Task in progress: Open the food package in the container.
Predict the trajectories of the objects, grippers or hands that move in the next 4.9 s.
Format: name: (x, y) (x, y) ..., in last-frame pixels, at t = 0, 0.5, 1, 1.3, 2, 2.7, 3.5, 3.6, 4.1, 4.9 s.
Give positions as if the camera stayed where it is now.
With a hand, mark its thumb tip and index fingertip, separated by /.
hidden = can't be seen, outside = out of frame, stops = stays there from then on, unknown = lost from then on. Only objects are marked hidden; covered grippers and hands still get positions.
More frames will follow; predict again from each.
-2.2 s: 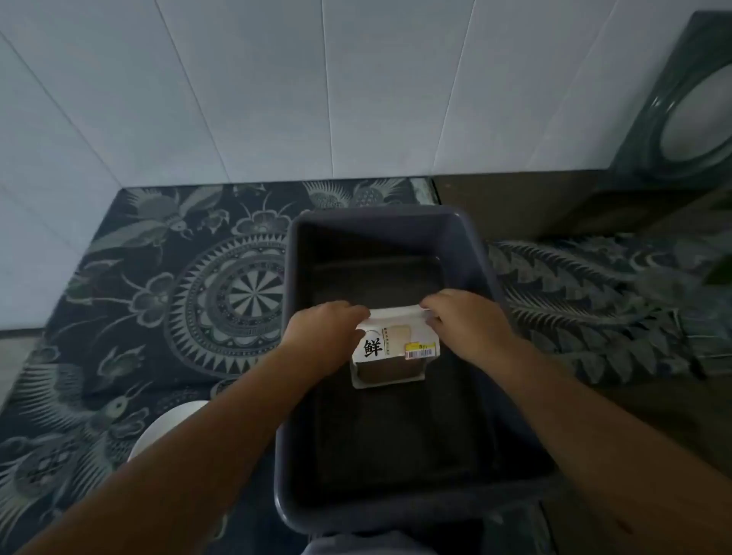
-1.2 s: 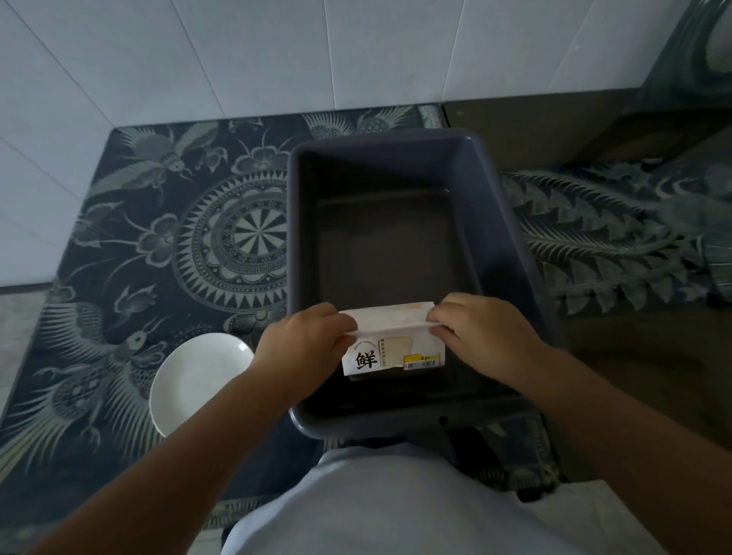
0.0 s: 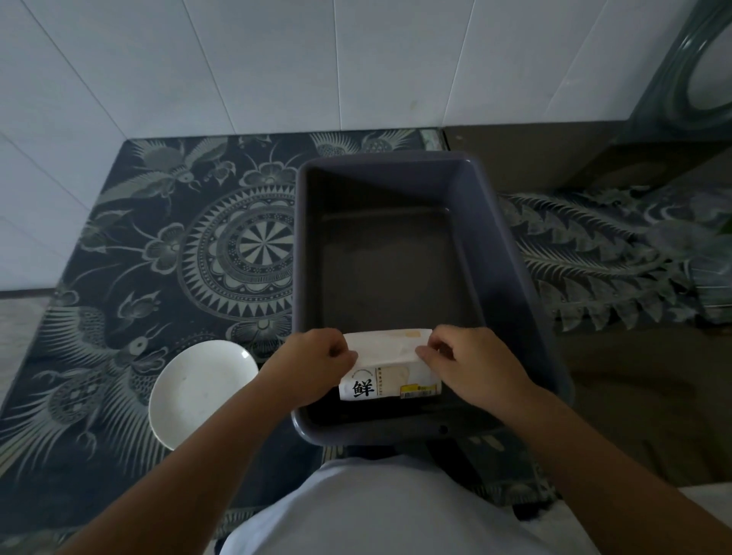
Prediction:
left hand: (350, 352)/(343, 364) (337, 357)/(341, 358) (320, 358)/(328, 351) (318, 353)/(326, 342) (340, 360)/(339, 342) (340, 345)/(346, 338) (351, 362)/(360, 332) (351, 359)/(354, 337) (352, 336)/(352, 345) (350, 351)/(376, 338)
right hand: (418, 348)/(428, 355) (428, 350)/(432, 345) (443, 343)/(437, 335) (451, 342)/(442, 332) (438, 349)/(434, 336) (432, 347)/(434, 354) (429, 351)/(425, 334) (432, 346)/(425, 339) (426, 334)/(431, 349) (393, 343)/(398, 354)

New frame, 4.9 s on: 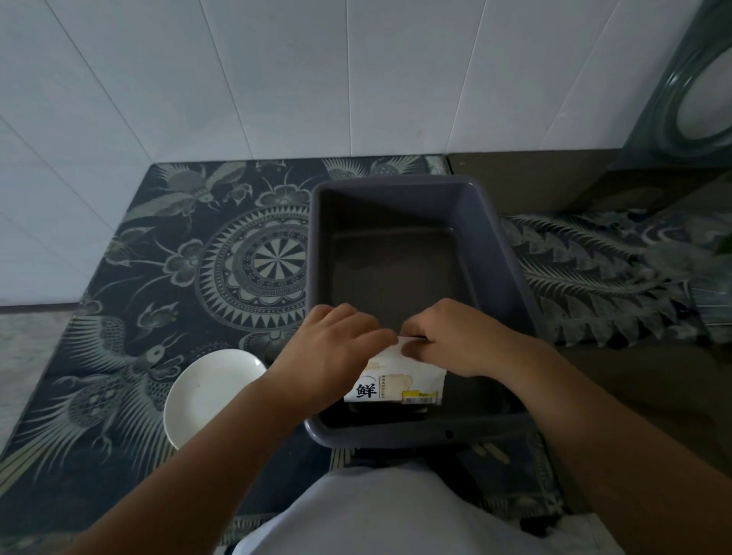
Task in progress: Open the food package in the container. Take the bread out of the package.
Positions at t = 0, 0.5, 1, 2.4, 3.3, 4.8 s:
white paper bread bag: (397, 377) (409, 355) (407, 343) (412, 325) (423, 347) (411, 375)
stack of brown bread slices: hidden (399, 359) (399, 359) hidden hidden (401, 317)
left hand: (361, 353)/(386, 341) (372, 377)/(378, 376) (361, 396)/(368, 386) (366, 389)/(388, 379) (363, 392)/(391, 369) (398, 356)/(356, 258)
right hand: (401, 347)/(406, 357) (416, 308)/(428, 317) (427, 287)/(424, 284) (372, 378)/(368, 339) (378, 361)/(376, 342) (404, 328)/(394, 281)

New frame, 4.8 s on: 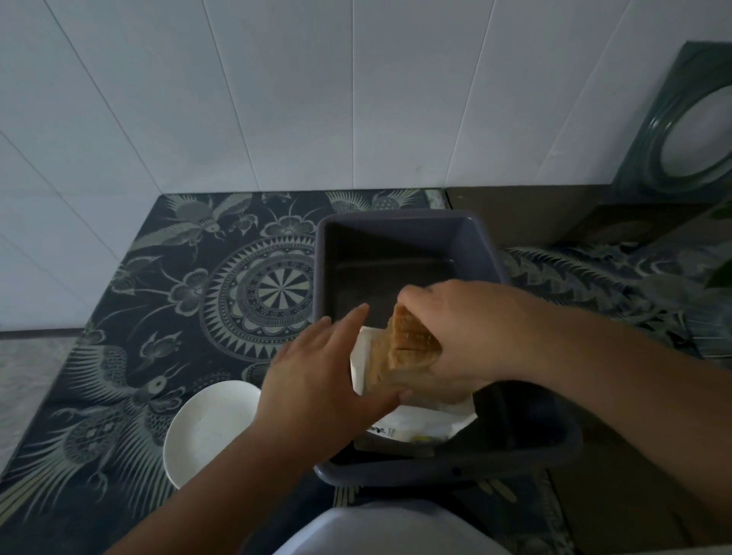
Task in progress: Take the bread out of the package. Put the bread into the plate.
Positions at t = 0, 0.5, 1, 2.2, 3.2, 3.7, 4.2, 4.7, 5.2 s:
stack of brown bread slices: (412, 357) (444, 293) (407, 314) (147, 456) (207, 411) (212, 407) stops
left hand: (408, 395)/(366, 297) (426, 329)/(415, 256) (391, 304)/(396, 272) (105, 435)/(146, 418) (187, 398)/(197, 396) (191, 393)/(192, 382) (191, 395)/(196, 386) (198, 403)/(193, 384) (192, 400)/(197, 394)
right hand: (412, 365)/(402, 319) (432, 303)/(376, 232) (464, 197)/(459, 168) (163, 435)/(175, 408) (221, 405)/(239, 387) (221, 401)/(248, 383) (217, 398)/(242, 380) (217, 406)/(249, 381) (220, 408)/(248, 385)

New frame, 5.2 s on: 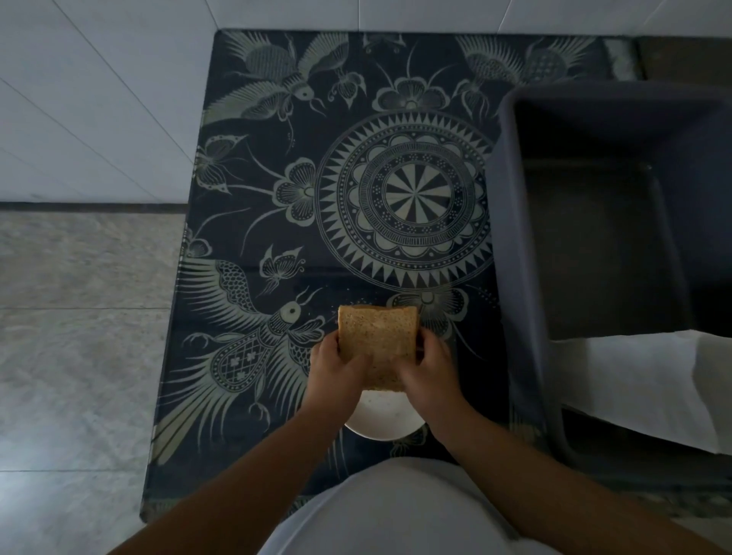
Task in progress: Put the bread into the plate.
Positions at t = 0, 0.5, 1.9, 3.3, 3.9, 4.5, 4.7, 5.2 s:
stack of brown bread slices: (377, 348) (377, 353) (378, 354) (379, 383) (380, 383) (380, 389) stops
left hand: (368, 352)/(352, 333) (361, 365)/(352, 346) (365, 373)/(356, 344) (369, 436)/(347, 392) (362, 426)/(348, 388) (334, 371)/(359, 355) (340, 372)/(361, 351) (350, 382)/(362, 351)
right hand: (390, 356)/(407, 325) (394, 365)/(403, 331) (396, 368)/(411, 334) (389, 427)/(406, 401) (394, 423)/(403, 394) (445, 376)/(435, 360) (446, 374)/(436, 360) (418, 382)/(408, 362)

